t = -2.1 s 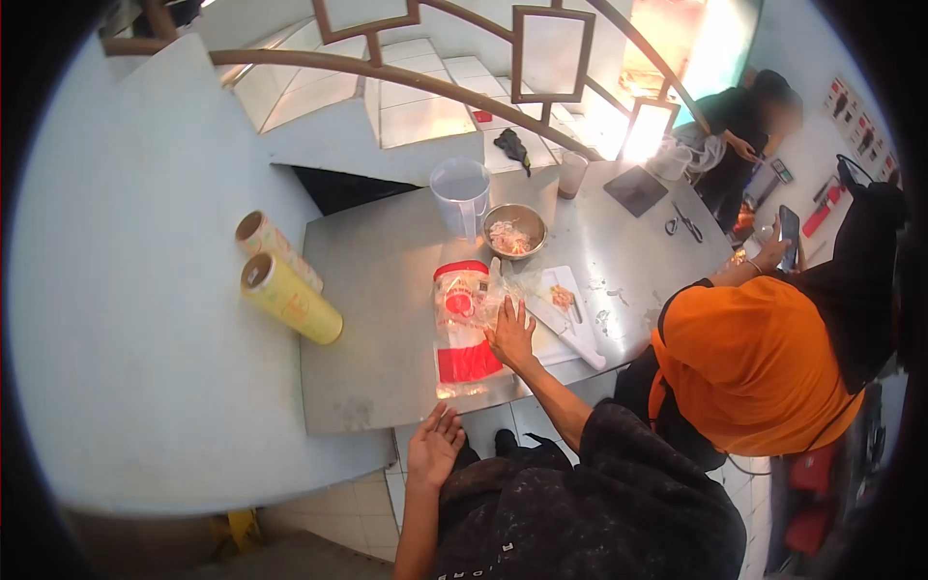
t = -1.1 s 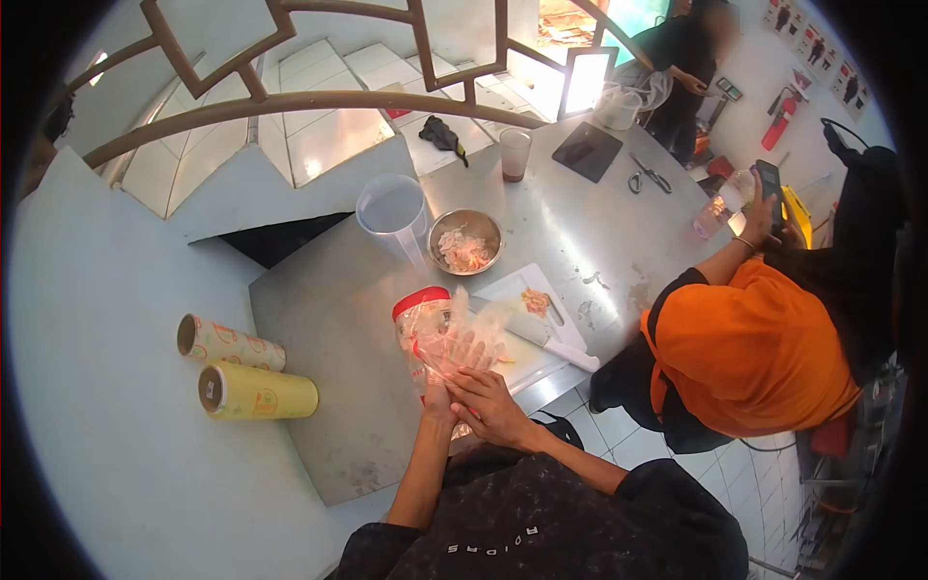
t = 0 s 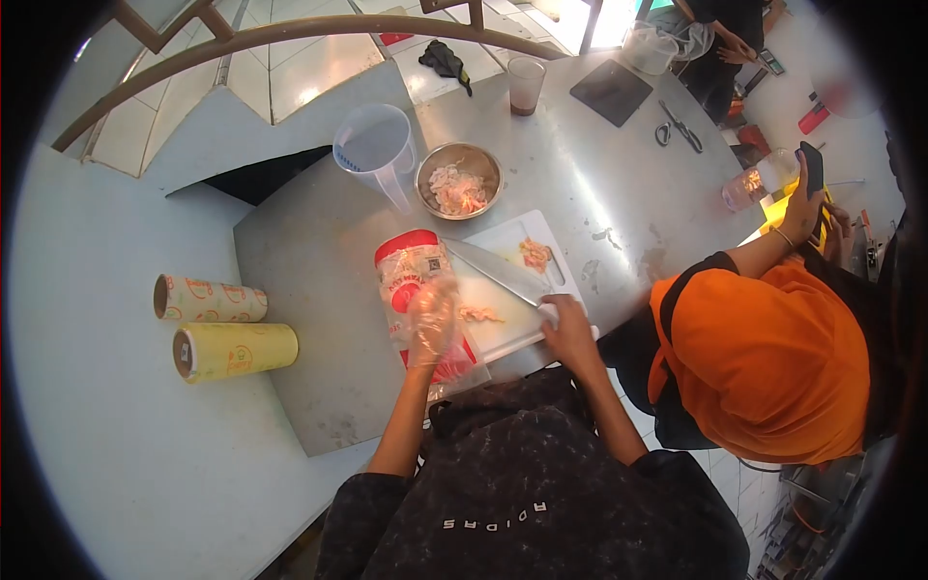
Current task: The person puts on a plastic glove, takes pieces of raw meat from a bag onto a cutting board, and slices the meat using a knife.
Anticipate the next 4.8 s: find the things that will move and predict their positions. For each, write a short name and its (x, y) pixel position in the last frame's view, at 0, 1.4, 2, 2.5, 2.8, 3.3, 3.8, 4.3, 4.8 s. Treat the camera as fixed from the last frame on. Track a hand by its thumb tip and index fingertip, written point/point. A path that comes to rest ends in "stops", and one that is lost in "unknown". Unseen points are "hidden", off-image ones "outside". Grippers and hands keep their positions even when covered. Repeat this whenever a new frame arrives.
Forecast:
large knife with white handle: (510, 278) (518, 300) (514, 299) (511, 297) (510, 297) (516, 293) (544, 288) (521, 300) (523, 296)
small strip of raw meat: (480, 315) (453, 301) (486, 312) (485, 308) (481, 301) (486, 290) (496, 294) (475, 300) (495, 288)
left hand: (451, 299)/(453, 284) (461, 297)/(455, 297) (479, 323)/(474, 324) (471, 314)/(463, 316) (468, 301)/(463, 298) (464, 303)/(464, 294) (484, 282)/(485, 272) (447, 310)/(439, 303) (489, 306)/(489, 293)
right hand: (547, 322)/(545, 295) (550, 351)/(556, 334) (544, 345)/(551, 335) (543, 339)/(551, 330) (540, 340)/(548, 331) (546, 336)/(555, 329) (563, 340)/(572, 333) (551, 345)/(557, 334) (549, 340)/(556, 331)

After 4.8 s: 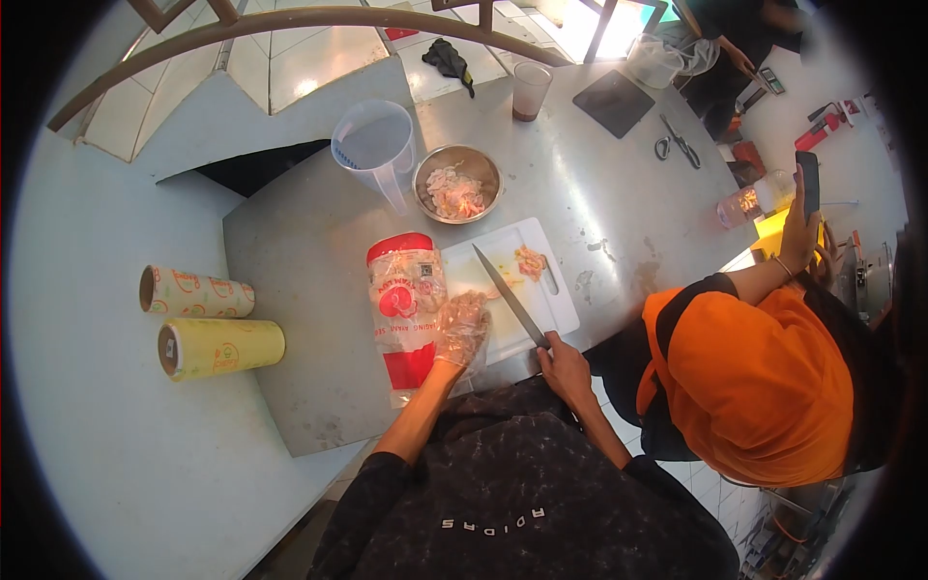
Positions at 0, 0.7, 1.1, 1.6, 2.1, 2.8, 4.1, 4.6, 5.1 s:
large knife with white handle: (515, 303) (518, 300) (525, 298) (548, 290) (510, 307) (487, 305) (477, 293) (479, 292) (527, 299)
small strip of raw meat: (490, 296) (490, 294) (499, 295) (513, 294) (490, 310) (501, 301) stops
left hand: (483, 313)/(483, 300) (486, 301)/(475, 296) (490, 297)/(483, 286) (510, 291)/(503, 277) (475, 321)/(463, 308) (472, 327)/(474, 315) (477, 325)/(477, 315) (478, 329)/(475, 319) (483, 309)/(485, 298)
right hand: (542, 350)/(549, 341) (544, 347)/(552, 336) (550, 348)/(558, 337) (562, 345)/(570, 335) (539, 352)/(545, 337) (520, 354)/(524, 346) (504, 338)/(508, 334) (508, 338)/(515, 333) (542, 346)/(552, 343)

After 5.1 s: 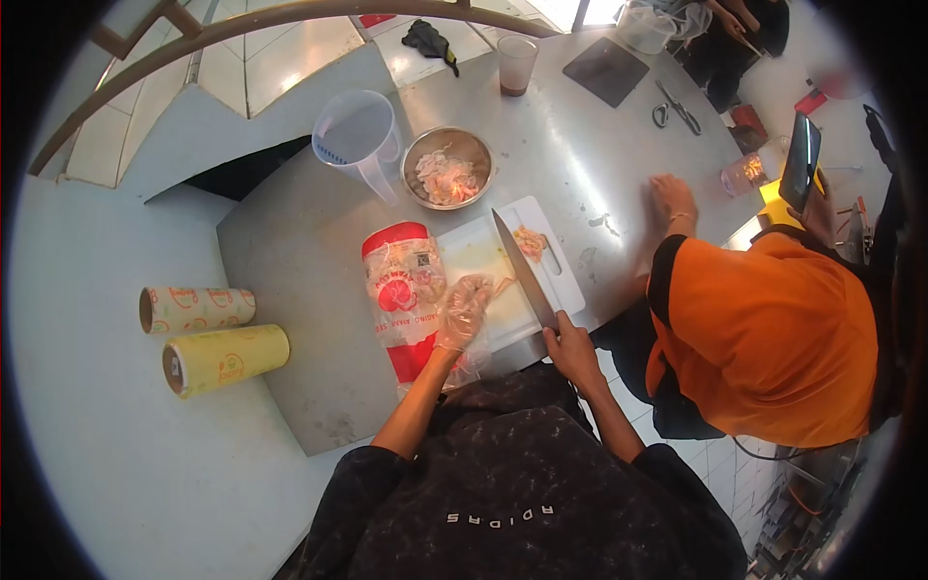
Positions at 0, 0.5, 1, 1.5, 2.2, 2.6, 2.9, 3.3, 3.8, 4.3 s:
large knife with white handle: (529, 281) (537, 299) (541, 297) (530, 294) (490, 269) (421, 312) stops
steel bowl of raw meat: (447, 168) (447, 168) (447, 168) (447, 168) (447, 168) (448, 175) (448, 181) (420, 212) (368, 233) (365, 234)
white cutting board: (510, 274) (510, 274) (510, 274) (510, 274) (510, 274) (510, 274) (499, 278) (458, 303) (431, 317) (431, 317)
small strip of raw meat: (500, 287) (500, 288) (496, 291) (473, 267) hidden hidden hidden hidden hidden hidden
left hand: (484, 296)/(484, 284) (481, 300)/(480, 286) (487, 296)/(486, 274) (485, 273)/(484, 266) (437, 203)/(415, 204) (427, 201)/(412, 208) (429, 213)/(415, 218) (395, 251)/(391, 246) (349, 268)/(344, 274) (338, 326)/(335, 319)
right hand: (547, 330)/(557, 327) (557, 346)/(566, 340) (559, 346)/(566, 336) (551, 342)/(559, 329) (518, 312)/(529, 292) (525, 229)/(548, 215) (544, 240)/(568, 233) (498, 266)/(517, 255) (506, 112)/(531, 94) (512, 77)/(530, 73)

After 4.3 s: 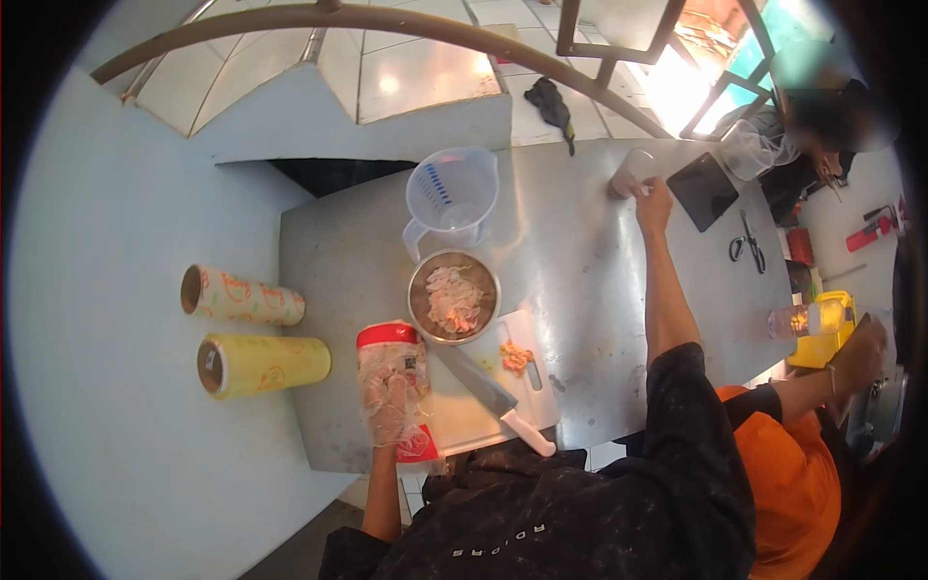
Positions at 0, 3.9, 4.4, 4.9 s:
clear plastic cup with dark drink: (632, 175) hidden hidden (443, 481)

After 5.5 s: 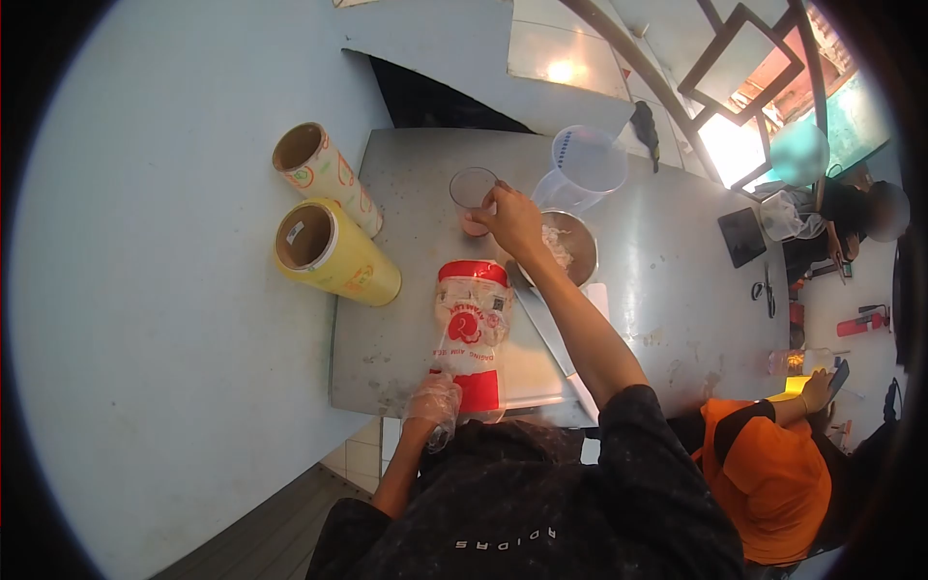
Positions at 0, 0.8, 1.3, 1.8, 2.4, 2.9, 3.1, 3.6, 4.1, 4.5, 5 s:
large knife with white handle: (554, 345) (562, 349) (562, 355) (583, 361) (589, 355) (588, 356) (588, 356) (587, 358) (589, 363) (564, 372) (549, 383)
red and clear plastic meat bag: (471, 331) (471, 331) (471, 331) (472, 331) (463, 328) (452, 321) (463, 326) (498, 337) stops
clump of raw meat pieces: hidden hidden hidden hidden hidden hidden hidden (488, 385) (541, 354) (532, 354) (521, 357)
left hand: (456, 387)/(452, 387) (473, 360)/(465, 349) (468, 346)/(460, 344) (454, 356)/(450, 352) (469, 353)/(459, 345) (452, 348)/(442, 326) (462, 357)/(456, 346) (504, 373)/(501, 364) (523, 357)/(516, 348) (521, 342)/(513, 335) (495, 337)/(492, 322)
right hand: (472, 217)/(489, 210) (583, 393)/(597, 373) (581, 412)/(589, 389) (609, 414)/(614, 400) (615, 407)/(619, 392) (617, 407)/(620, 392) (617, 405)/(619, 392) (611, 404)/(618, 398) (616, 409)/(620, 396) (601, 412)/(604, 400) (590, 417)/(590, 408)

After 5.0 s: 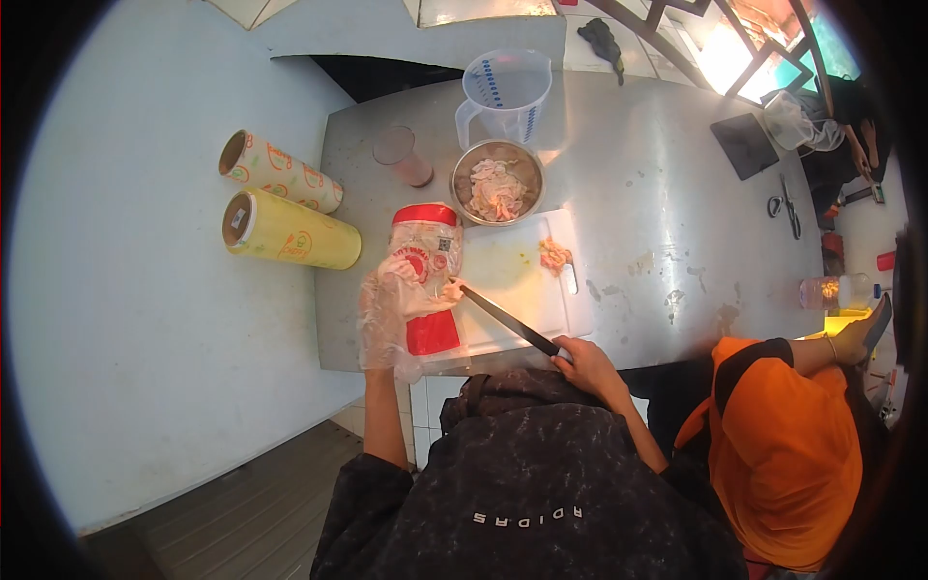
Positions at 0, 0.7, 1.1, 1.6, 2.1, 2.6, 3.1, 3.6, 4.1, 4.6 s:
large knife with white handle: (515, 325) (534, 322) (514, 311) (554, 309) (550, 303) (556, 303) (524, 331) (522, 344) (600, 322) (563, 303)
clump of raw meat pieces: (428, 290) (433, 279) (430, 289) (497, 293) (495, 298) (460, 300) (452, 297) (461, 297) (471, 299) (471, 301)
left hand: (388, 272)/(394, 259) (398, 261)/(401, 252) (400, 253)/(402, 238) (496, 292)/(492, 283) (468, 292)/(459, 279) (429, 289)/(421, 280) (414, 261)/(410, 246) (454, 259)/(454, 243) (506, 327)/(512, 310) (507, 316)/(498, 310)
right hand: (555, 359)/(557, 349) (572, 362)/(573, 349) (556, 353)/(557, 338) (586, 357)/(592, 347) (584, 351)/(588, 340) (587, 352)/(593, 343) (571, 368)/(571, 354) (563, 374)/(565, 362) (633, 372)/(637, 359) (593, 348)/(599, 336)

